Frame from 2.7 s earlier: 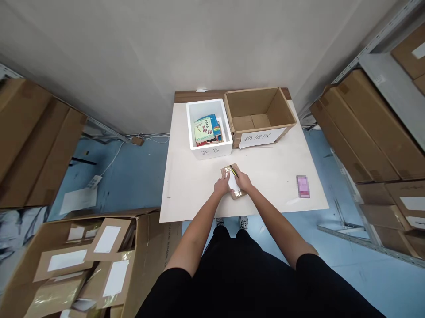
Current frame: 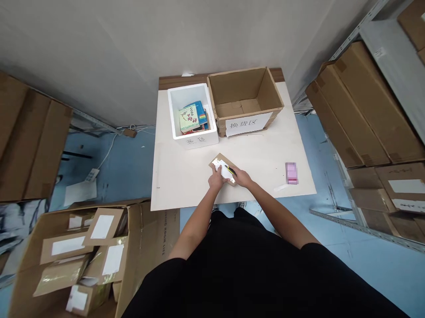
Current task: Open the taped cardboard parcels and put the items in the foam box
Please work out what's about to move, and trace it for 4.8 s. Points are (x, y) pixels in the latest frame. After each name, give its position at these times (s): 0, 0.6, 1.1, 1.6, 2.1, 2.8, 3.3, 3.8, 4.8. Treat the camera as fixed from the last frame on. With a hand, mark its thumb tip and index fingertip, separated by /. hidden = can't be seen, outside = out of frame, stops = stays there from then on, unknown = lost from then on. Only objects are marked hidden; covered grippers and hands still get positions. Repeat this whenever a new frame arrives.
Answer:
black and yellow utility knife: (231, 170) (232, 172) (233, 175) (237, 177) (243, 182) (251, 164) (254, 171) (254, 174) (259, 179)
left hand: (231, 178)/(221, 165) (230, 179)/(220, 165) (230, 179)/(221, 165) (230, 179)/(220, 165) (231, 178)/(221, 165) (236, 182)/(224, 174) (235, 180)/(235, 167) stops
right hand: (233, 175)/(228, 166) (234, 177)/(230, 168) (233, 180)/(231, 171) (239, 184)/(234, 174) (247, 190)/(241, 179) (242, 171)/(251, 160) (252, 170)/(253, 163) (252, 173)/(251, 166) (255, 178)/(257, 171)

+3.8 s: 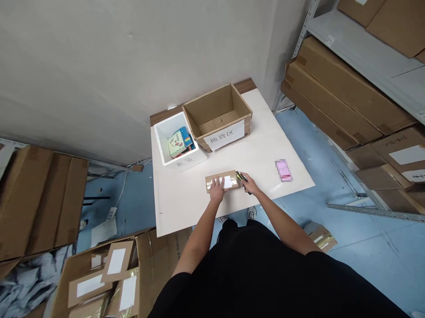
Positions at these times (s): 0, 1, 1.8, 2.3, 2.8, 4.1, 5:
small cardboard parcel with white label: (222, 181) (222, 181) (236, 180) (229, 183) (229, 181) (233, 180) (214, 184)
black and yellow utility knife: (243, 180) (250, 184) (251, 166) (252, 169) (251, 182) (255, 187) (225, 184)
left hand: (227, 189)/(224, 177) (226, 186)/(223, 177) (229, 190)/(234, 181) (234, 192)/(234, 180) (235, 188)/(233, 178) (233, 184)/(228, 173) (208, 189)/(207, 187)
right hand: (241, 180)/(240, 173) (245, 184)/(248, 177) (242, 172)/(252, 161) (242, 180)/(252, 164) (249, 183)/(248, 176) (250, 188)/(254, 180) (222, 181)/(225, 184)

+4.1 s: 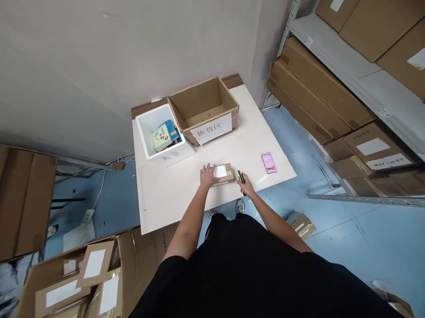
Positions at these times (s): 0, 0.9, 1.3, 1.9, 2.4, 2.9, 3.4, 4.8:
small cardboard parcel with white label: (220, 174) (201, 178) (199, 178) (186, 182) (187, 182) (188, 181) stops
black and yellow utility knife: (242, 180) (212, 177) (211, 177) (194, 175) (181, 174) (182, 175) (184, 180) (207, 171)
left hand: (220, 178)/(215, 167) (195, 184)/(194, 182) (196, 189)/(197, 187) (186, 193)/(181, 174) (188, 192)/(181, 175) (188, 192)/(182, 174) (190, 191)/(183, 174) (192, 189)/(185, 179)
right hand: (236, 180)/(241, 173) (209, 175)/(212, 178) (207, 173)/(209, 177) unknown

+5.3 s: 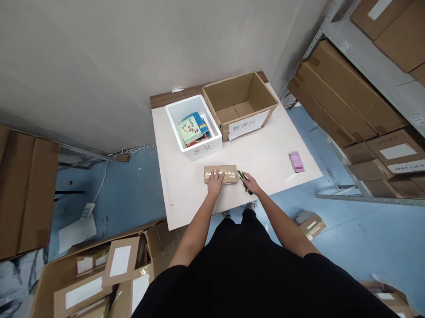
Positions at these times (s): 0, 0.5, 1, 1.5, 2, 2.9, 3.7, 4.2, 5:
small cardboard parcel with white label: (220, 174) (220, 174) (222, 174) (225, 175) (229, 175) (228, 171) (228, 171) (227, 171) (229, 176)
black and yellow utility knife: (244, 179) (243, 180) (247, 181) (241, 164) (247, 170) (252, 173) (252, 175) (269, 180) (278, 175)
left hand: (224, 182)/(223, 172) (224, 182)/(223, 173) (227, 182)/(225, 172) (218, 178)/(214, 171) (227, 182)/(234, 172) (235, 178)/(230, 167) (235, 177)/(230, 167) (235, 176)/(229, 167) (226, 179)/(216, 178)
right hand: (241, 178)/(242, 172) (240, 179)/(240, 174) (242, 179)/(246, 174) (231, 169)/(243, 160) (237, 174)/(248, 164) (248, 172)/(251, 165) (249, 175)/(248, 170) (269, 176)/(271, 181) unknown

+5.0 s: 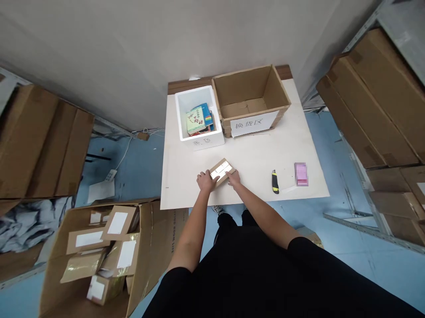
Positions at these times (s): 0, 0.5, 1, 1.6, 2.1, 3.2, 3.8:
small cardboard parcel with white label: (221, 173) (211, 176) (208, 178) (209, 177) (209, 177) (191, 175) (180, 177)
green and white checkered book: hidden hidden hidden (205, 179) (205, 179) (183, 172) (173, 172)
clear plastic wrapping: hidden hidden hidden (204, 179) (204, 179) (182, 171) (172, 171)
left hand: (218, 176)/(209, 172) (210, 178)/(201, 175) (196, 179)/(200, 180) (198, 188)/(200, 190) (202, 190)/(205, 190) (186, 192)/(192, 186) (179, 193)/(184, 190)

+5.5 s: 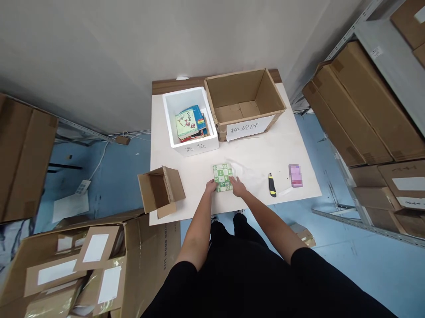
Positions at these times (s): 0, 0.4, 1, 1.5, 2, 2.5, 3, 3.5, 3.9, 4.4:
green and white checkered book: (223, 177) (225, 176) (202, 166) (192, 158) (177, 151) (204, 148) (230, 107) (225, 133) (175, 106) (162, 121)
left hand: (220, 182)/(218, 179) (223, 181)/(219, 178) (190, 174)/(191, 149) (214, 164)/(206, 139) (177, 161)/(168, 122) (187, 151)/(180, 118) (239, 141)/(221, 105) (206, 147)/(195, 123) (168, 118)/(161, 100) (161, 113)/(147, 103)
right hand: (235, 189)/(229, 177) (234, 186)/(234, 174) (230, 174)/(226, 146) (214, 167)/(217, 132) (212, 149)/(217, 114) (227, 149)/(229, 127) (237, 153)/(229, 122) (240, 139)/(239, 121) (195, 114)/(200, 99) (198, 123)/(204, 110)

